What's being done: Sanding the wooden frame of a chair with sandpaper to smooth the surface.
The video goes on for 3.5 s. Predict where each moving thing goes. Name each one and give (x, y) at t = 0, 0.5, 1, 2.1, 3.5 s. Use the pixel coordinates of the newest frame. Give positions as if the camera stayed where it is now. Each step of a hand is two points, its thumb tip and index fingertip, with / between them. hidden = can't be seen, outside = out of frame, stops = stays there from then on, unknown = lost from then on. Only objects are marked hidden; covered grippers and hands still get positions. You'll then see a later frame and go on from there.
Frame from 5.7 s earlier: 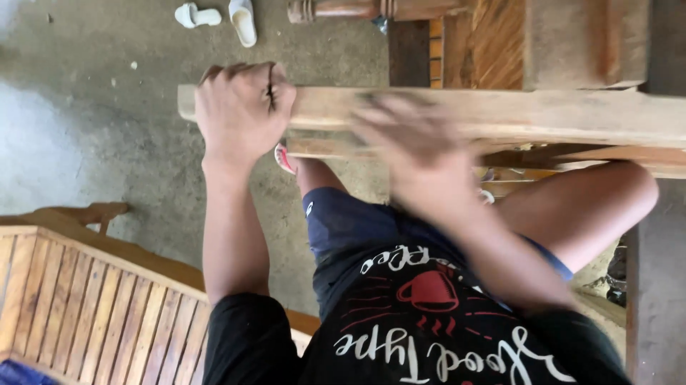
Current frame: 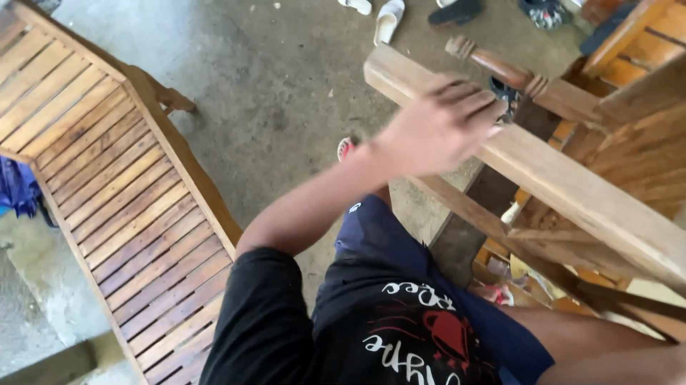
folded grey sandpaper: (482, 109) (418, 57) (500, 127) (584, 206) (533, 178)
left hand: (478, 109)/(487, 115) (439, 104)/(458, 104) (514, 134)/(541, 133) (578, 231)/(625, 239) (527, 197)/(544, 180)

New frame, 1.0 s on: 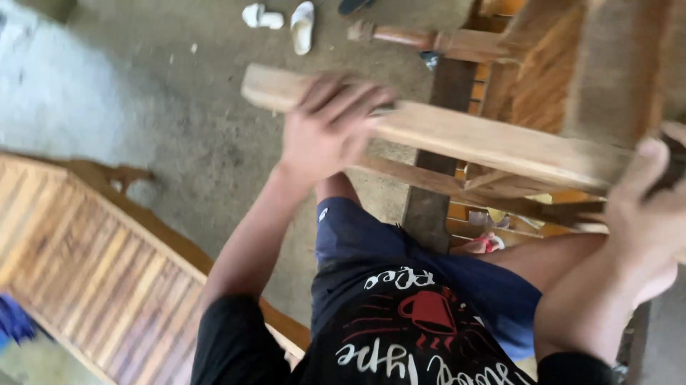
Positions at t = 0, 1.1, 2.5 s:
folded grey sandpaper: (375, 107) (488, 148) (429, 140)
left hand: (390, 109)/(410, 100) (494, 172)/(529, 166) (432, 159)/(438, 139)

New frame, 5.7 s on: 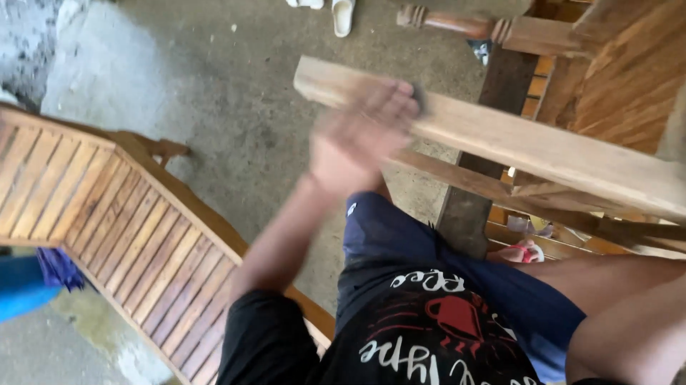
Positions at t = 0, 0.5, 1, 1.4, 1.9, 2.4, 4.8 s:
folded grey sandpaper: (407, 103) (368, 90) (378, 73) (530, 109) (569, 169) outside outside
left hand: (391, 121)/(394, 92) (371, 109)/(373, 98) (419, 87)/(410, 102) (528, 117)/(511, 128) (548, 188)/(565, 181) (643, 150)/(558, 145) (552, 109)/(509, 134)

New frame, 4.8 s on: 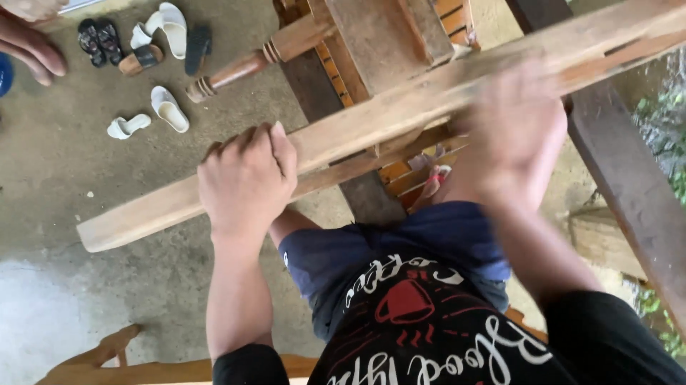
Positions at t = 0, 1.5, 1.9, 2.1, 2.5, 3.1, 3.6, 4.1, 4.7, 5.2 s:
folded grey sandpaper: (493, 77) hidden (477, 86) (578, 39) (365, 138) (553, 59) (426, 110) (394, 126) (370, 123) (430, 106)
left hand: (274, 128)/(273, 161) (269, 134)/(269, 166) (264, 136)/(264, 167) (268, 135)/(268, 167) (255, 138)/(257, 166) (198, 160)/(206, 196) (195, 166)/(200, 195) (187, 168)/(197, 201) (186, 167)/(201, 185) (190, 174)/(202, 190)
right hand: (525, 130)/(513, 74) (573, 76)/(566, 48) (502, 107)/(494, 80) (567, 108)/(584, 78) (426, 140)/(409, 137) (527, 106)/(541, 72) (460, 135)/(454, 142) (446, 119)/(429, 108) (439, 137)/(421, 111) (448, 112)/(424, 95)

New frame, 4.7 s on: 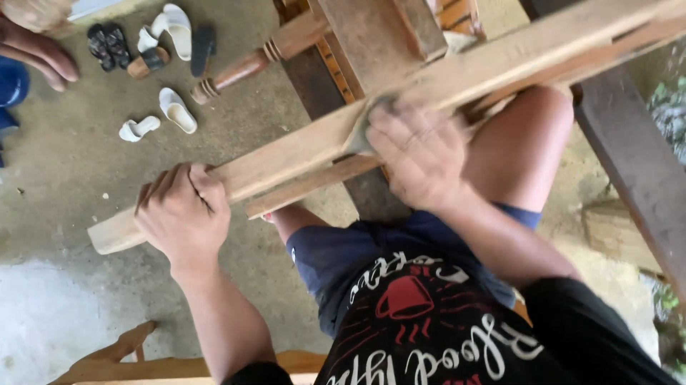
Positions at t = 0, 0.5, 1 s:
folded grey sandpaper: (370, 124) (428, 106) (361, 136)
right hand: (439, 137)/(421, 110) (445, 113)/(422, 95) (395, 136)/(362, 139)

